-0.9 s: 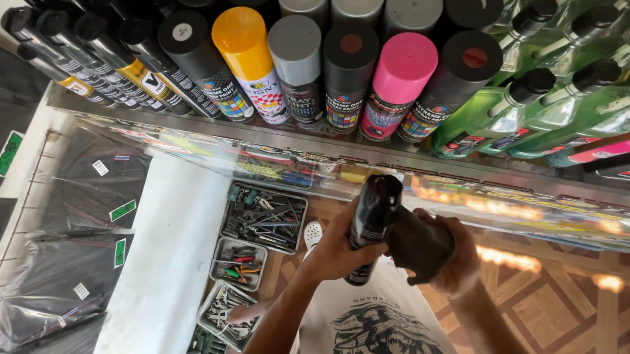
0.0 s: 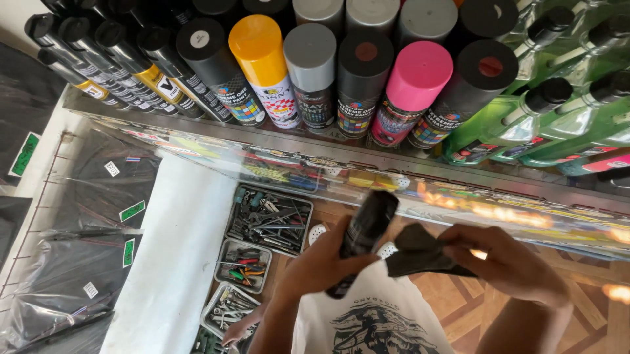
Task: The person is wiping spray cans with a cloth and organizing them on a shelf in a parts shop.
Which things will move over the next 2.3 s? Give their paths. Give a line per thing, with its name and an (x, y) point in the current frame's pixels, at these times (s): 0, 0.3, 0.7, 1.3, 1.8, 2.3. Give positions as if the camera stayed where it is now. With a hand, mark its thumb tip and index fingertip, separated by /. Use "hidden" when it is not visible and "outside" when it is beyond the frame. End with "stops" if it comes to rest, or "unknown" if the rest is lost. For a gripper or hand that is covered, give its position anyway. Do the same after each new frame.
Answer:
black spray can with gold label: (361, 242) (372, 215) (369, 193) (346, 199) (343, 198) (344, 205)
dark wiping cloth: (421, 254) (410, 204) (374, 217) (359, 255) stops
left hand: (371, 259)/(364, 229) (373, 213)/(376, 196) (361, 201)/(378, 186) (325, 198)/(345, 189) (320, 196)/(342, 190) (326, 201)/(333, 185)
right hand: (453, 250)/(443, 242) (417, 233)/(419, 214) (371, 242)/(374, 209) (360, 293)/(360, 234) (362, 295)/(359, 235) (355, 304)/(356, 236)

